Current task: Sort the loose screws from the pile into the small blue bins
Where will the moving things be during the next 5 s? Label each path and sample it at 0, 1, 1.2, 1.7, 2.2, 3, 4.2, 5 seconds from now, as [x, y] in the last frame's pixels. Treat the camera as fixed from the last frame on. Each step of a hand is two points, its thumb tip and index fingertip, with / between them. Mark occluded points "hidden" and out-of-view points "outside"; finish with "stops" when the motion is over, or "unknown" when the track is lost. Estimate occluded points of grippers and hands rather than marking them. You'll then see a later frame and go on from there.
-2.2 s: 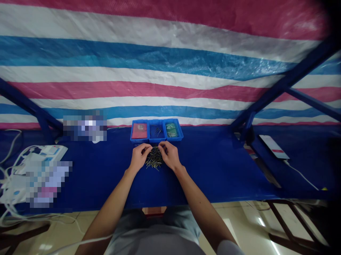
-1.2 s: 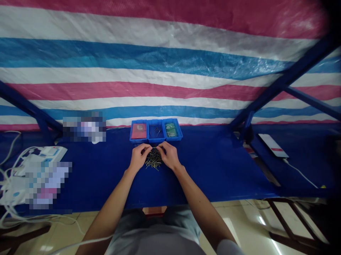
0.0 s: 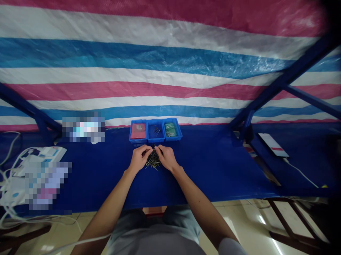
right hand: [156, 148]/[158, 155] [156, 149]/[153, 150] [156, 149]/[155, 151] [155, 149]/[156, 151] [156, 148]/[154, 150] [156, 149]/[154, 147] [156, 149]/[156, 153] [156, 149]/[154, 150]

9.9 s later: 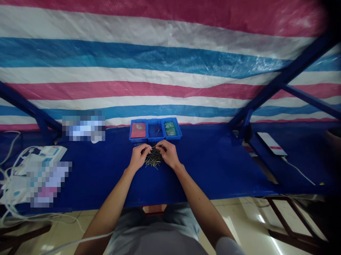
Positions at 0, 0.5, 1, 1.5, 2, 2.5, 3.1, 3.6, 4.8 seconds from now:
small dark metal screw: [154, 147] [154, 147] [162, 141] [162, 134] hidden hidden hidden hidden hidden
small dark metal screw: hidden hidden hidden hidden [162, 149] [161, 146] [154, 147] stops
left hand: [151, 147]/[151, 151] [150, 148]/[151, 151] [148, 146]/[150, 148] [149, 146]/[148, 148] [146, 144]/[148, 141] [147, 145]/[149, 143] [152, 149]/[153, 150] stops
right hand: [157, 147]/[156, 148] [158, 146]/[156, 149] [164, 141]/[161, 142] [164, 135]/[161, 135] [163, 148]/[161, 148] [163, 146]/[162, 147] [156, 147]/[155, 149] stops

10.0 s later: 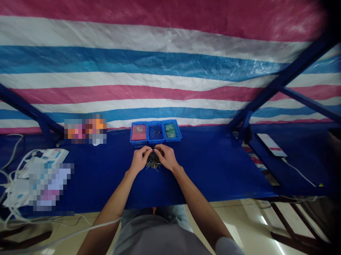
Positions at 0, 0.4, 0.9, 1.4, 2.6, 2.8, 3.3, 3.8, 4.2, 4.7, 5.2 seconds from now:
right hand: [156, 150]/[155, 151] [157, 149]/[154, 150] [157, 149]/[155, 151] [157, 149]/[160, 156] [157, 149]/[157, 153] [156, 149]/[160, 156] [156, 150]/[153, 149] [156, 150]/[154, 151] [156, 150]/[159, 157] [156, 150]/[153, 148] [156, 150]/[154, 151]

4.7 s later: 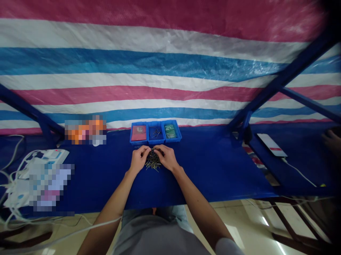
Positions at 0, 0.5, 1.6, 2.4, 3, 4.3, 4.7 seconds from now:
small dark metal screw: [152, 149] [154, 149] [154, 150] [153, 150] [155, 148] [159, 150] [160, 149]
left hand: [150, 150]/[150, 152] [151, 151]/[151, 153] [153, 152]/[152, 155] [151, 150]/[149, 157] [147, 147]/[146, 157] [146, 146]/[148, 149] [146, 146]/[148, 148]
right hand: [155, 150]/[153, 149] [156, 150]/[154, 151] [155, 150]/[156, 156] [156, 151]/[154, 153] [158, 148]/[156, 149] [161, 150]/[160, 150] [162, 149]/[162, 150]

